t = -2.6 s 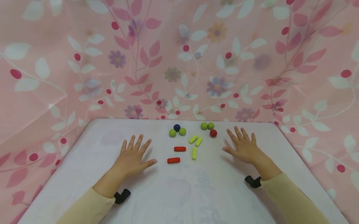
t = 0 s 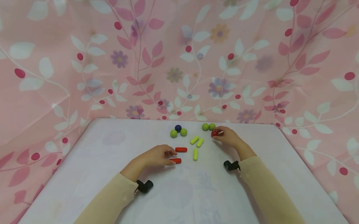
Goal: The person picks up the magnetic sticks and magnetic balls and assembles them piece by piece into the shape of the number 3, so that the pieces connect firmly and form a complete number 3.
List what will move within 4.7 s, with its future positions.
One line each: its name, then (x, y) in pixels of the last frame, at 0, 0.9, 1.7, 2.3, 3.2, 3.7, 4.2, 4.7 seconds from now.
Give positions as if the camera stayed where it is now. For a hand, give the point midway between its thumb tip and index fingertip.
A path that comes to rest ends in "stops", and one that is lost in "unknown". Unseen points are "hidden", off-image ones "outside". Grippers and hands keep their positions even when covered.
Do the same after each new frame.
red magnetic stick: (176, 161) (175, 160) (176, 159) (180, 156) (186, 157) (187, 161) (188, 163) (188, 166)
red magnetic ball: (215, 134) (215, 135) (213, 142) (207, 150) (199, 157) (197, 160) (197, 162) (198, 164)
left hand: (174, 161) (175, 163) (174, 162) (179, 158) (185, 159) (186, 162) (186, 165) (186, 167)
right hand: (213, 134) (213, 135) (210, 143) (205, 151) (197, 159) (195, 162) (195, 164) (195, 166)

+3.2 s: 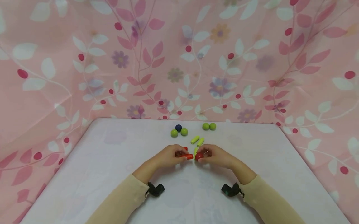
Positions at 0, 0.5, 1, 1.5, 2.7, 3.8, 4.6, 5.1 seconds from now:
red magnetic stick: (187, 157) (188, 160) (188, 163) (188, 165) stops
red magnetic ball: (199, 157) (198, 160) (197, 162) (198, 164) stops
left hand: (186, 159) (187, 161) (186, 164) (186, 166) (186, 167) (174, 131) stops
right hand: (197, 159) (195, 161) (195, 164) (195, 166) stops

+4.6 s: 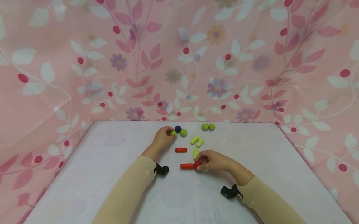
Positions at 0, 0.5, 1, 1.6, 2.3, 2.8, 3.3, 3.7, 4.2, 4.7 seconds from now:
green magnetic ball: (174, 134) (173, 134) (172, 138) (171, 149) (174, 164) (176, 166) stops
left hand: (174, 134) (174, 134) (172, 138) (171, 149) (175, 164) (177, 167) stops

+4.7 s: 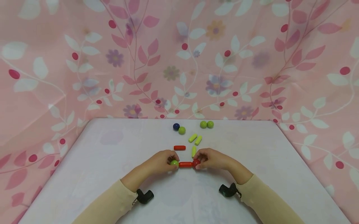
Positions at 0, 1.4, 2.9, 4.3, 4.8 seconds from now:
right hand: (194, 165) (193, 151) (194, 151) stops

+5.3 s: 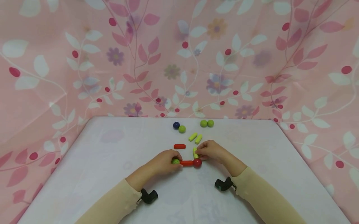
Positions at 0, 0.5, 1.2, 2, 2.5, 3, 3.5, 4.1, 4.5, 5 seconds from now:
green magnetic ball: (210, 123) (210, 123) (210, 123) (210, 123) (210, 124) (210, 124) (212, 125) (210, 131) (206, 137) (202, 142)
right hand: (195, 153) (196, 152) (206, 136) (212, 122) (210, 120) (208, 122) (210, 124) (208, 130) (204, 136) (200, 141)

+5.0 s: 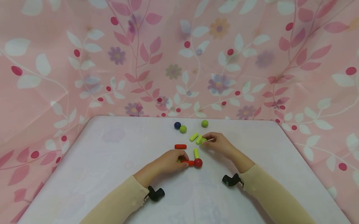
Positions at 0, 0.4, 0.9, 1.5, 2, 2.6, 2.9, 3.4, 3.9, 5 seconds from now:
green magnetic ball: (203, 142) (199, 145) (198, 143) (197, 144) stops
right hand: (201, 141) (198, 145) (196, 142) (194, 142) (193, 143) (194, 144) (194, 144) (194, 144) (196, 140) (199, 138)

